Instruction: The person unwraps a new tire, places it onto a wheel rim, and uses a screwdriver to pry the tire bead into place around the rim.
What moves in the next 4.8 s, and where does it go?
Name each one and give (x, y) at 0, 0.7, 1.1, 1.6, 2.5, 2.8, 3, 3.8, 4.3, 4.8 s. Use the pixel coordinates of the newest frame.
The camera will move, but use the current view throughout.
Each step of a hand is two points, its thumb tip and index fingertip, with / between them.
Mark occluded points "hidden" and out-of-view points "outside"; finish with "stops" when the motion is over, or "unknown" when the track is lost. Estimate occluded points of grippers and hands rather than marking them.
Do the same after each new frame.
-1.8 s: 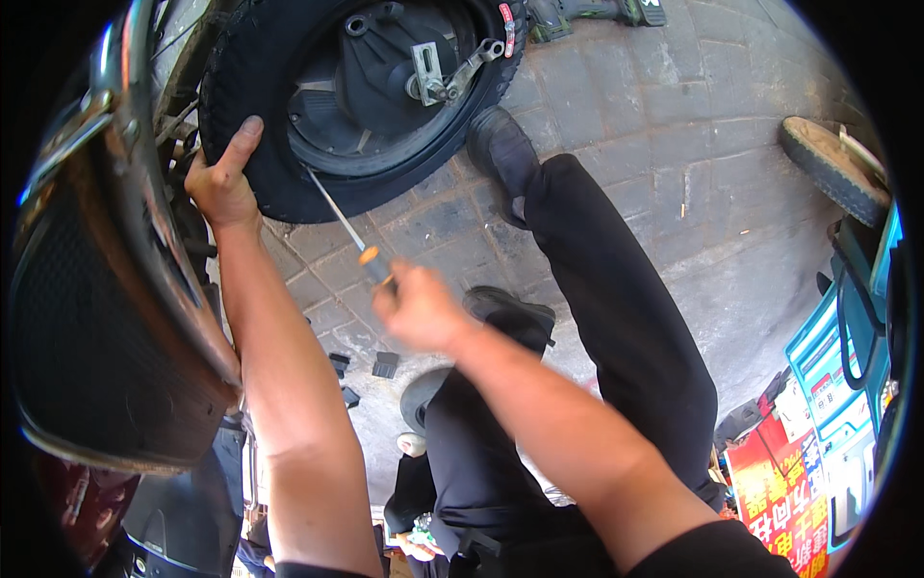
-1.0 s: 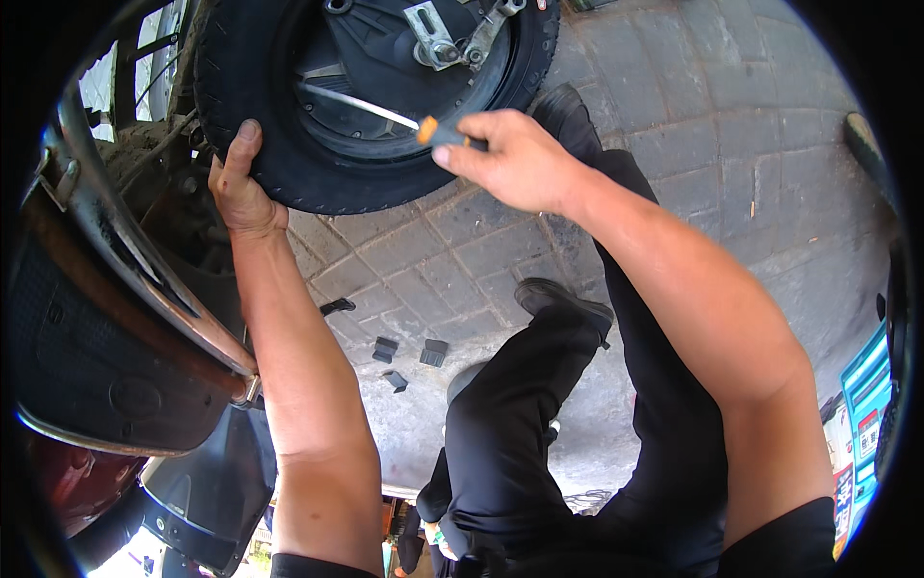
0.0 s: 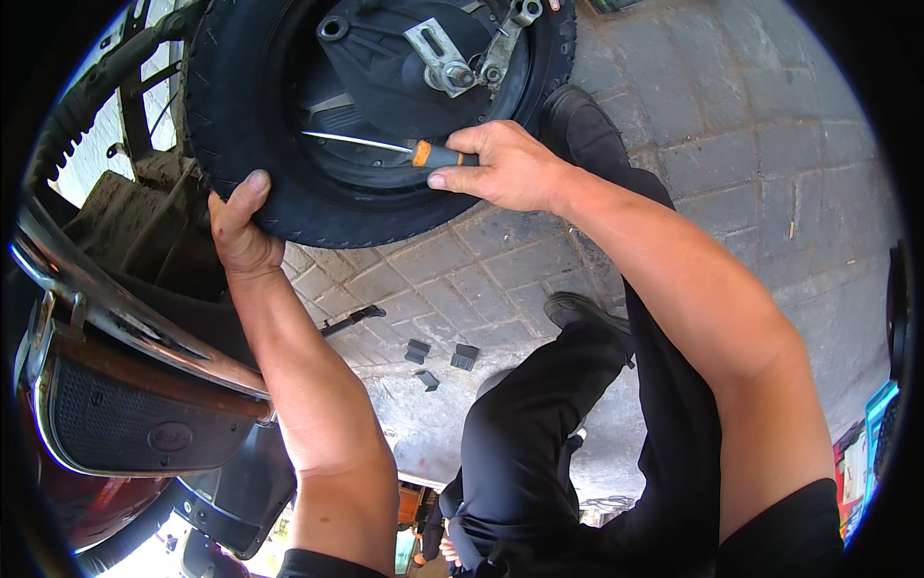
screwdriver with grey and orange handle: (419, 152) (404, 156) (368, 184) (328, 205) (417, 152) (426, 148) (438, 144) (448, 168) (499, 178) (492, 182)
black tire on grey wheel rim: (385, 79) (384, 74) (394, 72) (406, 62) (410, 64) (413, 62) (420, 66) (403, 80) (400, 79) (409, 76)
left hand: (252, 177)/(249, 133) (267, 167)/(257, 136) (277, 147)/(265, 164) (277, 156)/(264, 148) (284, 176)/(282, 157) (299, 181)/(294, 158) (319, 197)/(303, 173) (310, 182)/(286, 140) (307, 175)/(290, 133) (329, 199)/(283, 157)
right hand: (432, 185)/(462, 179) (417, 190)/(451, 183) (381, 232)/(411, 246) (321, 259)/(343, 270) (467, 178)/(467, 160) (470, 189)/(478, 175) (486, 172)/(490, 152) (496, 196)/(508, 178) (535, 214)/(548, 219) (538, 206)/(551, 194)

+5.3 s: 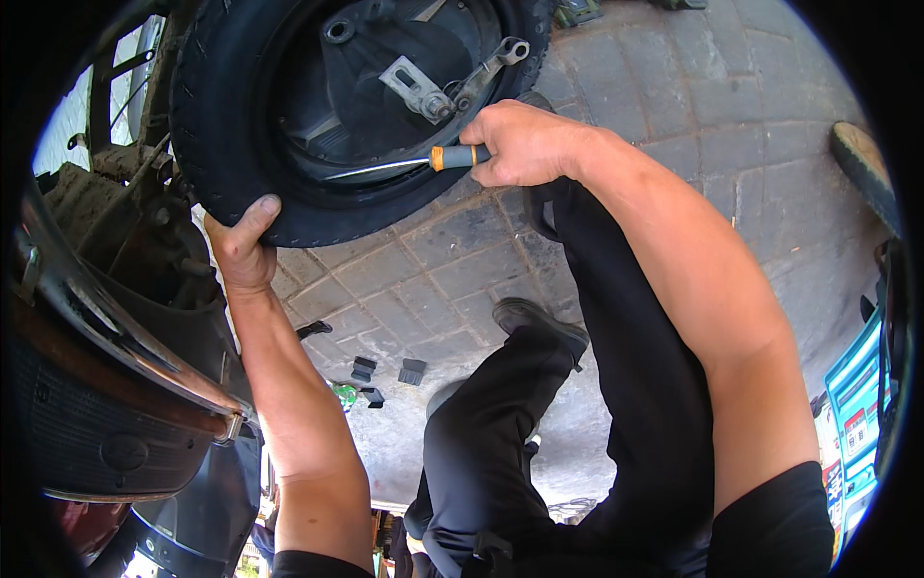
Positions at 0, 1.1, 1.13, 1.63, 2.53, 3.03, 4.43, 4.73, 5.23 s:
screwdriver with grey and orange handle: (433, 159) (383, 209) (379, 211) (326, 253) (350, 237) (366, 229) (412, 146) (409, 145) (392, 162)
left hand: (267, 204)/(232, 150) (266, 170)/(252, 127) (264, 166)/(252, 123) (256, 150)/(251, 112) (258, 133)/(241, 105) (259, 131)/(243, 106) (238, 164)/(225, 109) (240, 166)/(224, 108) (242, 163)/(231, 114)
right hand: (486, 176)/(486, 162) (409, 256)/(434, 266) (402, 261)/(425, 272) (309, 297)/(320, 318) (352, 274)/(371, 296) (415, 309)/(439, 302) (442, 174)/(455, 160) (430, 168)/(440, 155) (416, 193)/(436, 183)

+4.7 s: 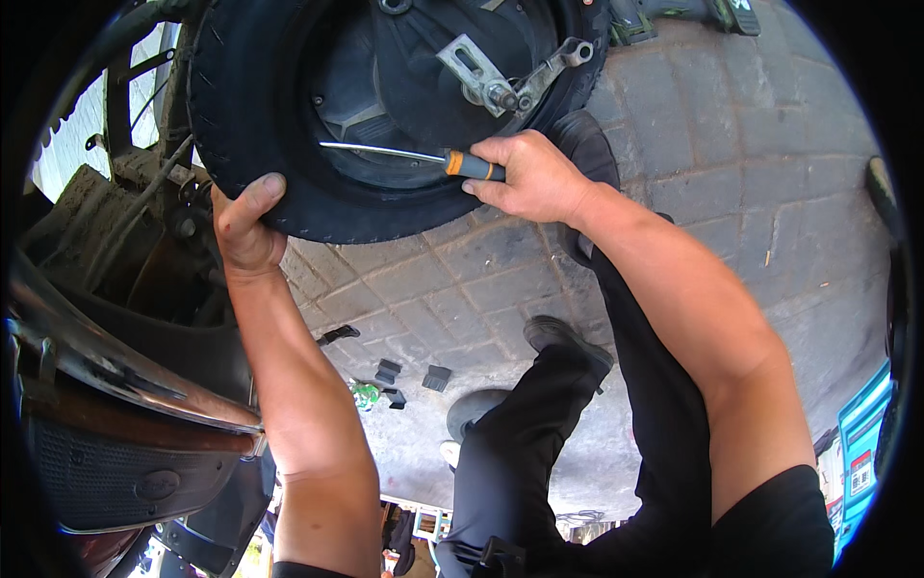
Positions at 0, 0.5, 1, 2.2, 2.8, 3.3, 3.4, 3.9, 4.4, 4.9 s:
screwdriver with grey and orange handle: (450, 162) (433, 181) (369, 225) (336, 222) (531, 282) (428, 159) (414, 162) (406, 172) (423, 218) (417, 179)
black tire on grey wheel rim: (403, 72) (404, 76) (414, 70) (422, 73) (420, 68) (411, 67) (409, 69) (399, 71) (405, 103) (402, 87)
left hand: (269, 181)/(252, 113) (272, 177)/(260, 119) (281, 153)/(254, 145) (281, 148)/(263, 134) (283, 143)/(262, 128) (254, 153)/(256, 119) (251, 156)/(254, 121) (228, 177)/(240, 127) (272, 216)/(239, 143) (247, 183)/(236, 112)
right hand: (472, 187)/(483, 174) (458, 217)/(478, 207) (367, 294)/(392, 307) (342, 275)/(370, 301) (581, 339)/(588, 314) (439, 202)/(456, 192) (425, 208)/(444, 195) (411, 217)/(424, 197) (436, 251)/(448, 234) (425, 219)/(440, 203)

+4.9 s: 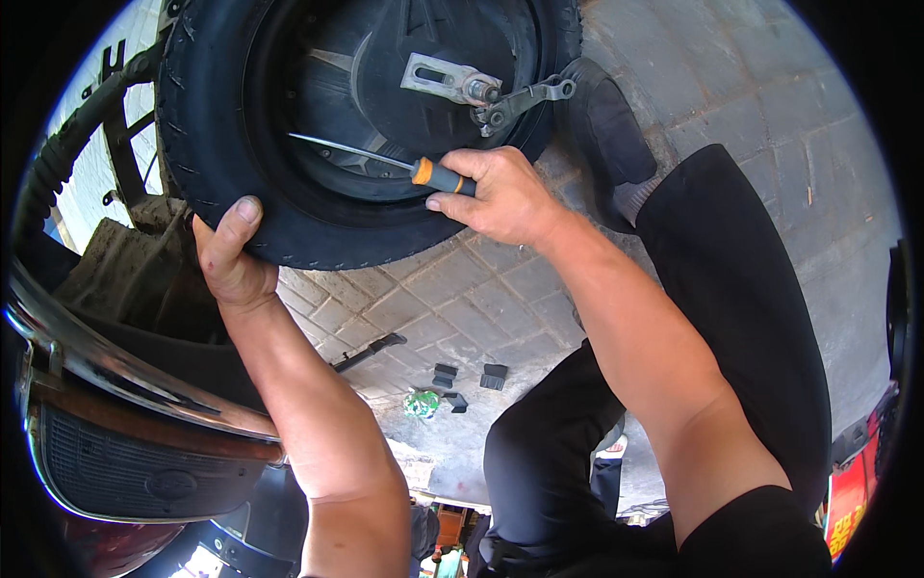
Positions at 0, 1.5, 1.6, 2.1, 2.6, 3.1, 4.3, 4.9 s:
screwdriver with grey and orange handle: (419, 171) (264, 189) (238, 206) (487, 318) (609, 118) (542, 101) (567, 187) (566, 175)
black tire on grey wheel rim: (375, 84) (399, 62) (400, 67) (399, 65) (404, 69) (404, 67) (406, 68) (407, 59)
left hand: (242, 203)/(228, 144) (246, 146)/(268, 174) (245, 142)/(267, 172) (270, 130)/(263, 131) (287, 137)/(274, 130) (288, 138)/(271, 138) (288, 138)/(269, 135) (288, 132)/(272, 125)
right hand: (433, 208)/(448, 190) (236, 218)/(242, 242) (203, 231)/(208, 264) (518, 404)/(544, 399) (668, 145)/(665, 139) (593, 76)/(609, 84) (569, 216)/(585, 207) (574, 206)/(593, 209)

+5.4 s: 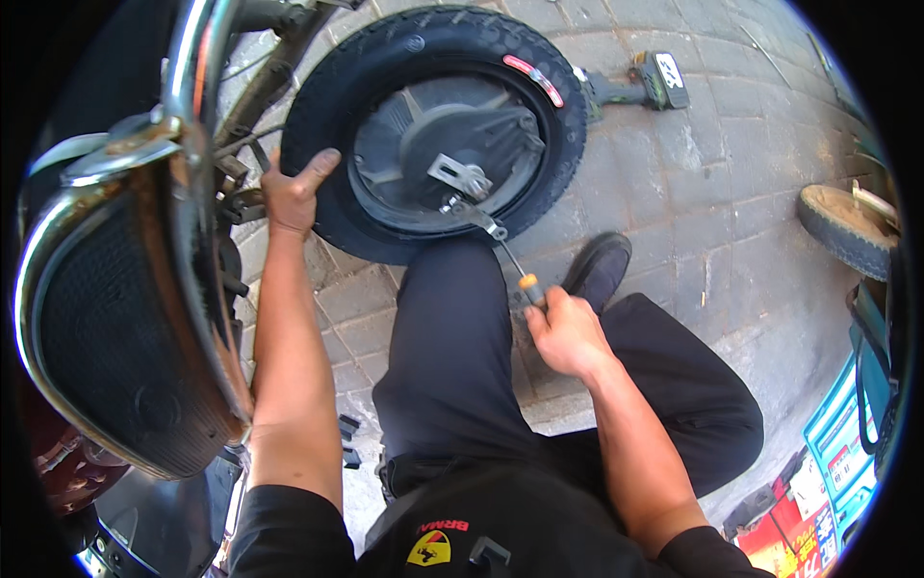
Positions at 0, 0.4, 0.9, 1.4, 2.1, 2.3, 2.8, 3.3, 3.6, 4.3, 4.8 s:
screwdriver with grey and orange handle: (527, 282) (471, 235) (438, 222) (436, 235) (433, 233) (435, 232) (483, 256) (449, 243) (399, 281) (458, 205) (439, 203)
left hand: (331, 152)/(312, 137) (331, 151)/(314, 137) (325, 159)/(313, 137) (322, 158)/(307, 138) (311, 173)/(307, 145) (310, 164)/(308, 143) (337, 160)/(314, 135) (341, 180)/(317, 147) stops
right hand: (538, 319)/(553, 324) (495, 261)/(514, 263) (459, 251)/(482, 246) (454, 269)/(469, 261) (455, 273)/(470, 264) (455, 269)/(470, 260) (490, 270)/(507, 270) (456, 258)/(486, 260) (387, 306)/(406, 330) (451, 231)/(452, 254) (426, 229)/(430, 236)

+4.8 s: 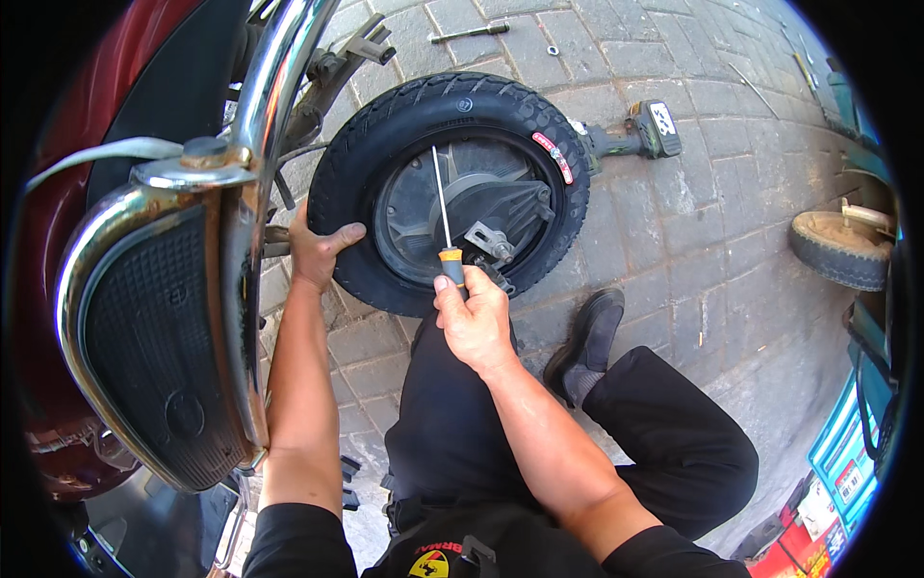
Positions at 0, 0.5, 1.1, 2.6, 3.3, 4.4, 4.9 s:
screwdriver with grey and orange handle: (450, 253) (442, 244) (512, 99) (534, 119) (655, 140) (513, 243) (448, 219)
right hand: (437, 277)/(441, 284) (430, 262)/(434, 268) (530, 89)/(517, 85) (591, 83)/(589, 115) (710, 138)/(691, 157) (489, 277)/(494, 283) (401, 247)/(415, 246)

